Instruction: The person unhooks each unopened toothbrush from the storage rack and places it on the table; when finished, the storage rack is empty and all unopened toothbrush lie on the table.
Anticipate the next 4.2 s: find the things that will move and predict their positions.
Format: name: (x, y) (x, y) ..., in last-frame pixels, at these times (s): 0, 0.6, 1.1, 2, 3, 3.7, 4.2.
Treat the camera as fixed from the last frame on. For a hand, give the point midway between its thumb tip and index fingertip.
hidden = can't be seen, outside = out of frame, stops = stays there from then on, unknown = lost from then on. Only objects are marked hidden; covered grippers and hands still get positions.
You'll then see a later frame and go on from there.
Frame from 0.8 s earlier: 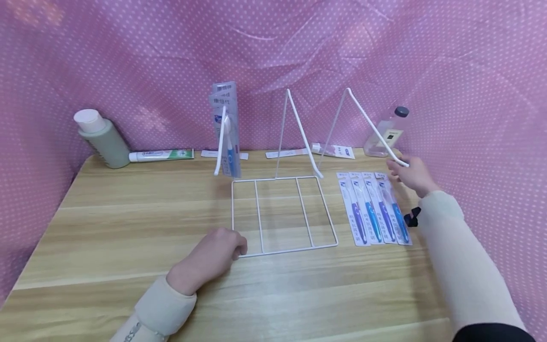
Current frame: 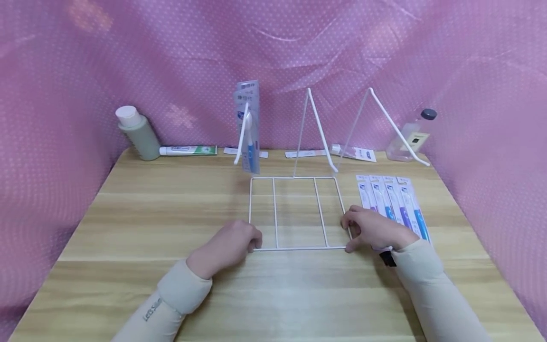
packaged blue toothbrush: (249, 134) (249, 134) (249, 134) (250, 135) (246, 169) (233, 195) (212, 207)
left hand: (247, 246) (246, 230) (221, 103) (235, 98) (229, 132) (212, 148) (201, 152)

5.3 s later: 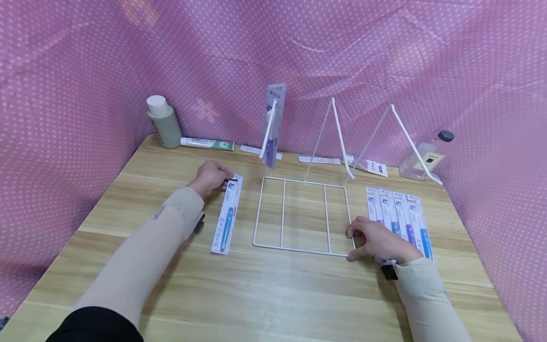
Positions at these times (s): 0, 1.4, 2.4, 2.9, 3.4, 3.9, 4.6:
packaged purple toothbrush: (273, 130) (273, 130) (275, 140) (270, 136) (248, 137) (234, 171) (215, 219)
left hand: (228, 176) (256, 93) (263, 100) (263, 100) (256, 111) (249, 131) (232, 139)

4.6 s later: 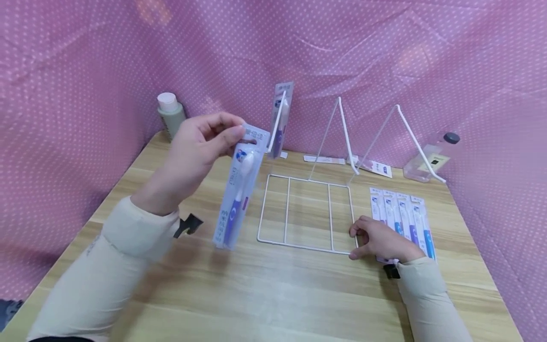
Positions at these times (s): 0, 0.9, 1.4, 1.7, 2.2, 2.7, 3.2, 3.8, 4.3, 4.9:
packaged purple toothbrush: (240, 187) (216, 195) (215, 202) (215, 204) stops
packaged purple toothbrush: (280, 121) (280, 121) (280, 121) (280, 121) (280, 121) (280, 121) (279, 120) (277, 133) (269, 161) (252, 182)
left hand: (243, 131) (219, 157) (218, 167) (219, 170) (219, 170) (252, 93) (276, 87) (274, 95) (265, 122) (255, 133)

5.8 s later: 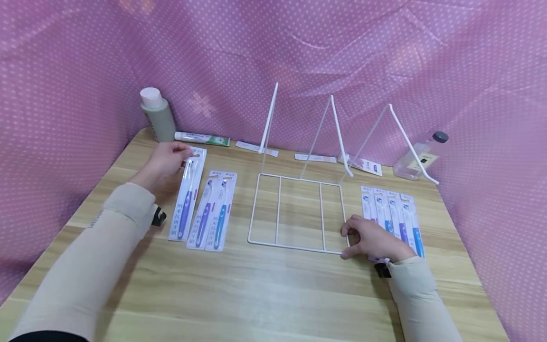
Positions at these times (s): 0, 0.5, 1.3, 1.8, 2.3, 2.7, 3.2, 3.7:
packaged purple toothbrush: (187, 194) (188, 203) (188, 206) stops
left hand: (189, 151) (192, 164) (193, 169) stops

